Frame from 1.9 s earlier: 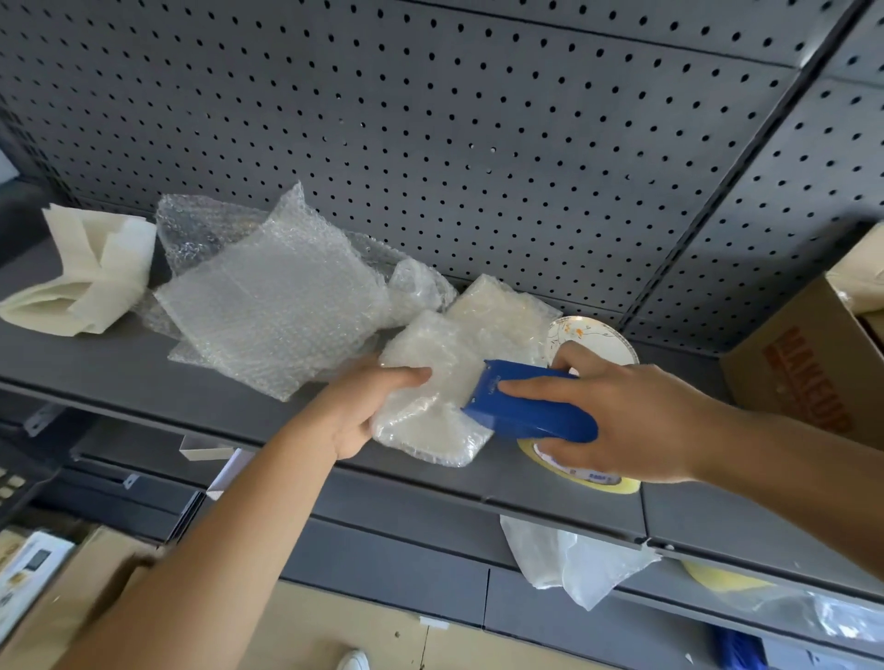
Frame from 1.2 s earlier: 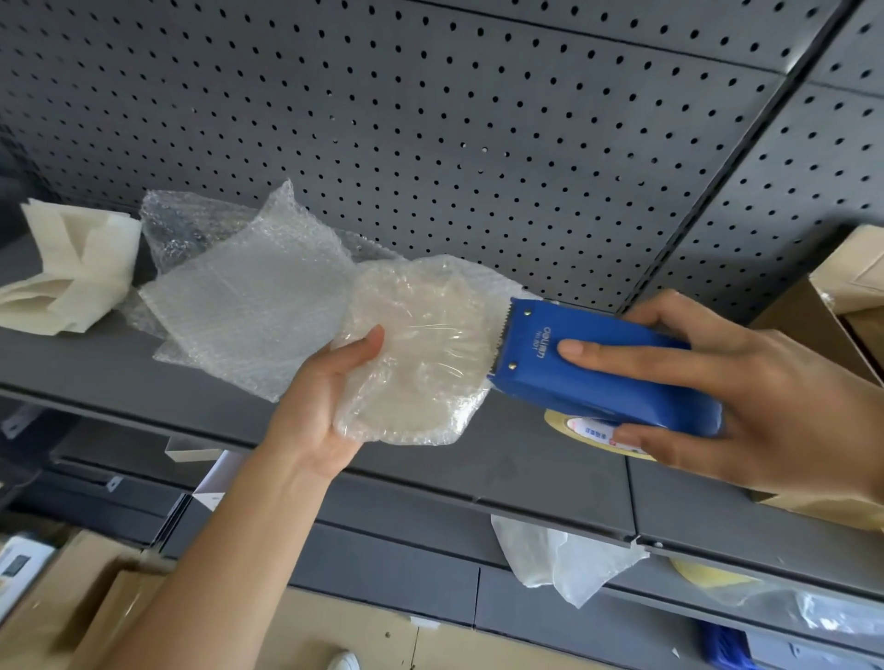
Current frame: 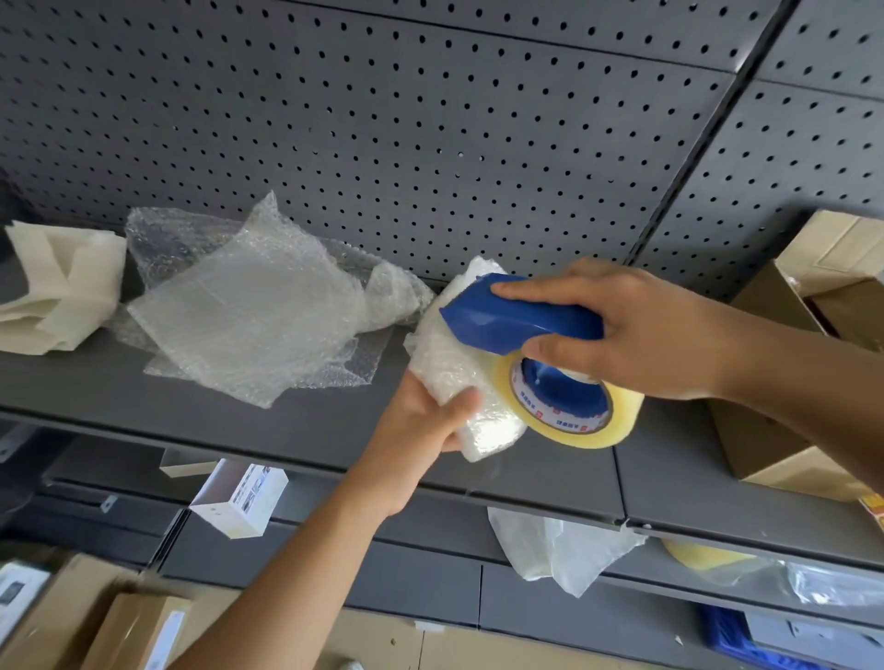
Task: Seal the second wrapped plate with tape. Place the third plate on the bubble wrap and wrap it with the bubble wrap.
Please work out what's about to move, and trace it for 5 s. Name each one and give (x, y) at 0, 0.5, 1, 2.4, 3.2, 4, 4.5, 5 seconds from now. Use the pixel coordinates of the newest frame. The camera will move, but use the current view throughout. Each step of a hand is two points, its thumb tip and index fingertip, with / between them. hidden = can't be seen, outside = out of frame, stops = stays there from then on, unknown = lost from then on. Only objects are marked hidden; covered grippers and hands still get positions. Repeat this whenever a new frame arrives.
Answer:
bubble-wrapped plate: (459, 366) (442, 371) (425, 366) (442, 297) (449, 412) (471, 265) (480, 306) (474, 319)
blue tape dispenser with tape roll: (546, 359) (513, 363) (502, 380) (607, 414) (677, 398) (652, 407) (651, 407) (679, 396)
left hand: (481, 372)/(473, 343) (449, 350)/(442, 329) (411, 327)/(395, 330) (435, 320)/(408, 299) (420, 451)/(443, 426) (458, 333)/(471, 264) (508, 354)/(499, 296) (469, 321)/(444, 265)
right hand: (532, 343)/(494, 280) (467, 333)/(444, 287) (455, 343)/(437, 310) (512, 398)/(536, 396) (712, 365)/(714, 345) (711, 386)/(706, 372) (716, 382)/(715, 363) (621, 377)/(617, 333)

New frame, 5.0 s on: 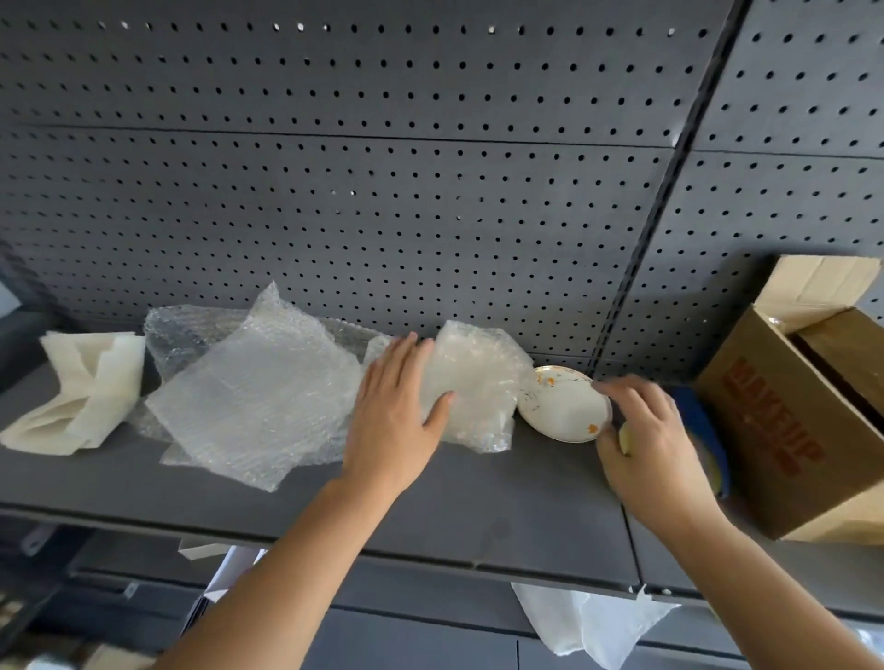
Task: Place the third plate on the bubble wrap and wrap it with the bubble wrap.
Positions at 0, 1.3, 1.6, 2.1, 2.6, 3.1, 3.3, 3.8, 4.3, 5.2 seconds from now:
small white floral plate: (564, 403) (547, 386) (555, 390) (550, 403) (550, 403) (550, 403) (550, 403) (550, 403) (550, 403) (554, 395)
bubble wrap sheet: (258, 391) (167, 247) (306, 313) (419, 353) (454, 401) (429, 474) (420, 478) (377, 456) (365, 507) (351, 507)
left hand: (452, 390)/(425, 339) (108, 308)/(122, 310) (203, 350)/(205, 416) (320, 392)/(355, 368) (346, 418)/(363, 370) (277, 504)/(284, 470) (250, 510)/(216, 473) (191, 464)/(157, 470) (452, 510)/(454, 442) (437, 517)/(444, 460)
right hand: (610, 431)/(598, 387) (589, 434)/(573, 415) (555, 422)/(547, 414) (530, 328)/(548, 296) (530, 346)/(485, 354) (566, 498)/(546, 439) (579, 517)/(543, 457) (548, 488)/(529, 456) (539, 525)/(518, 487) (555, 445)/(537, 421)

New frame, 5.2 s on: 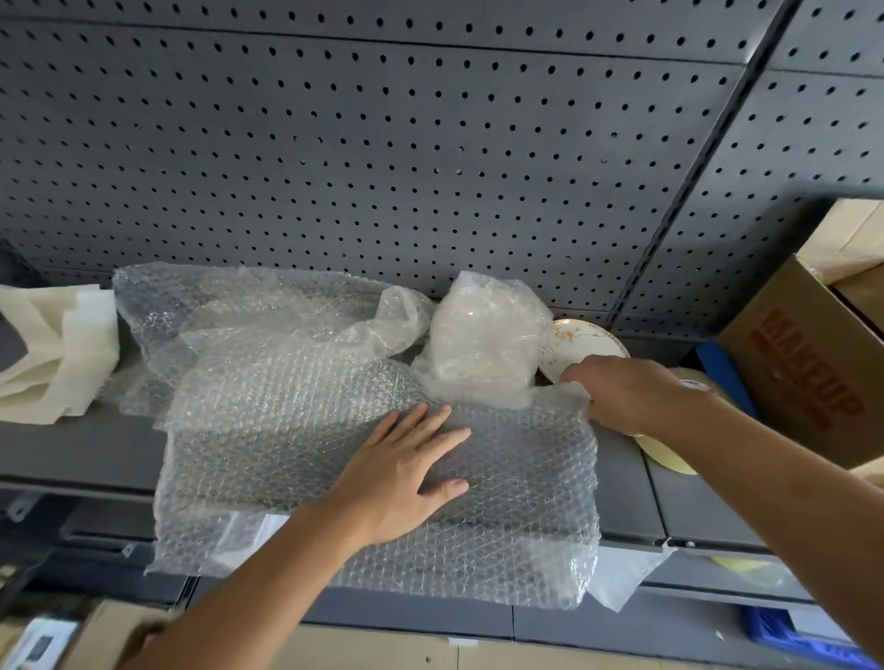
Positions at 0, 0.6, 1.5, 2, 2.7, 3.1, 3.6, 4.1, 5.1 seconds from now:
small white floral plate: (583, 352) (586, 336) (481, 459) (494, 468) (496, 468) (493, 468) (494, 461) (494, 461) (506, 468)
bubble wrap sheet: (376, 470) (376, 470) (376, 470) (376, 470) (391, 463) (395, 476) (557, 447) (535, 470) (551, 474)
left hand: (466, 479)/(469, 420) (469, 479)/(477, 423) (411, 431)/(436, 393) (409, 444)/(425, 404) (198, 458)/(174, 455) (284, 386)/(293, 371) (659, 415)/(651, 393) (451, 411)/(435, 390) (471, 452)/(460, 441)
right hand: (582, 404)/(561, 379) (635, 348)/(607, 330) (536, 512)/(497, 499) (555, 512)/(526, 507) (553, 537)/(529, 518) (550, 542)/(524, 519) unknown

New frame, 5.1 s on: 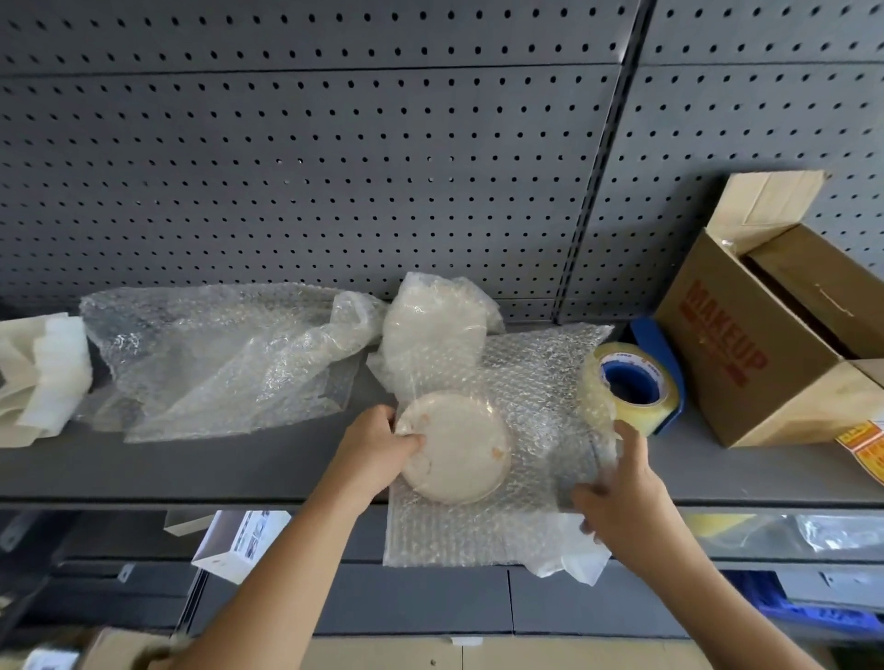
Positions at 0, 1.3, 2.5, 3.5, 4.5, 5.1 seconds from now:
small white floral plate: (452, 446) (449, 398) (458, 412) (465, 407) (449, 420) (460, 421)
bubble wrap sheet: (495, 449) (452, 391) (463, 402) (467, 401) (452, 410) (459, 415)
left hand: (423, 436)/(413, 428) (411, 386)/(423, 360) (438, 386)/(443, 361) (452, 371)/(444, 347) (437, 381)/(442, 360) (434, 389)/(466, 385)
right hand: (583, 490)/(603, 424) (560, 321)/(538, 305) (548, 361)/(557, 360) (482, 383)/(474, 384) (482, 380)/(465, 387) (479, 358)/(511, 338)

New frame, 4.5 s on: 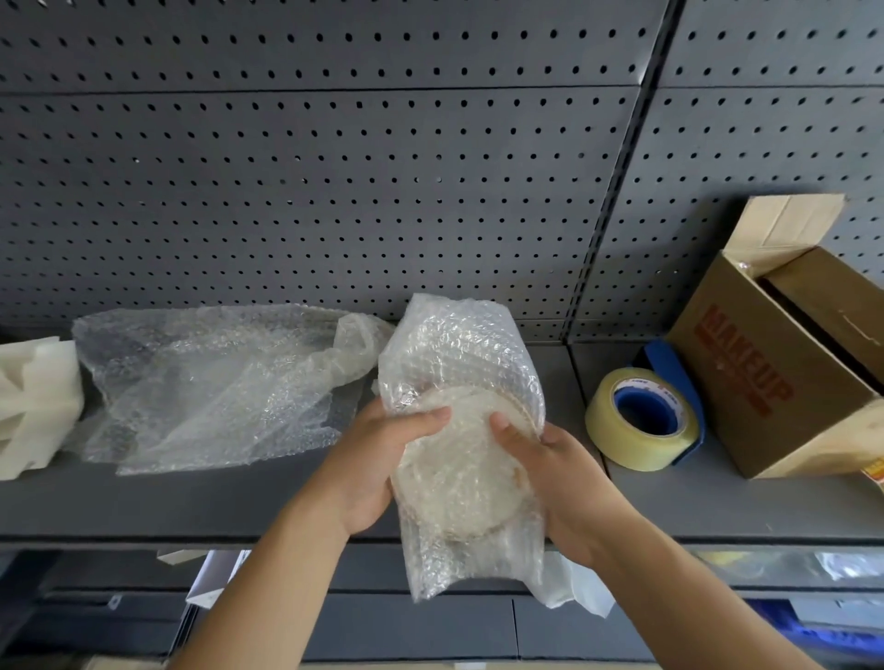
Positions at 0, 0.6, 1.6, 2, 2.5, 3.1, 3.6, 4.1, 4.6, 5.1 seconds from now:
small white floral plate: (463, 460) (475, 461) (492, 455) (473, 458) (467, 450) (458, 472) (466, 478) (458, 464) stops
bubble wrap sheet: (464, 446) (473, 452) (488, 449) (471, 453) (467, 445) (455, 472) (459, 476) (449, 463) stops
left hand: (450, 416)/(453, 390) (445, 424)/(479, 418) (463, 430)/(457, 407) (441, 431)/(438, 403) (439, 427)/(450, 417) (413, 451)/(424, 438) (437, 496)/(426, 467) (435, 481)/(420, 455) stops
right hand: (496, 414)/(477, 420) (494, 393)/(524, 366) (506, 426)/(499, 423) (491, 439)/(474, 444) (488, 439)/(473, 434) (487, 439)/(479, 425) (524, 434)/(520, 436) (523, 450)/(512, 453) (554, 454)/(547, 458) (557, 467)/(533, 465)

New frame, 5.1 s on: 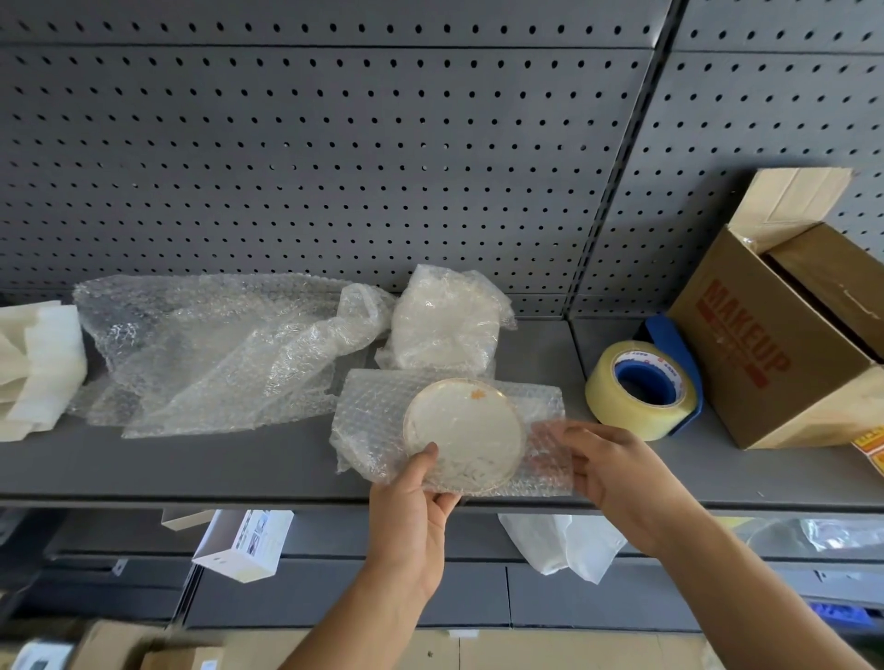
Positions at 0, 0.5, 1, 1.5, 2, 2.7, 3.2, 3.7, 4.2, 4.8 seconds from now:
bubble wrap sheet: (453, 432) (448, 434) (453, 430) (456, 430) (467, 436) (477, 442) stops
left hand: (440, 449)/(424, 426) (450, 456)/(432, 426) (447, 446)/(449, 423) (422, 453)/(417, 402) (457, 439)/(429, 406) (458, 445)/(437, 387) (454, 448)/(433, 387) (451, 444)/(432, 388) (467, 455)/(442, 391) (471, 462)/(501, 418)
right hand: (557, 434)/(534, 431) (530, 441)/(506, 440) (475, 449)/(454, 406) (466, 459)/(444, 423) (474, 462)/(455, 456) (546, 456)/(535, 431) (564, 476)/(544, 473) (496, 462)/(481, 427) (474, 473)/(475, 407) (512, 462)/(508, 401)

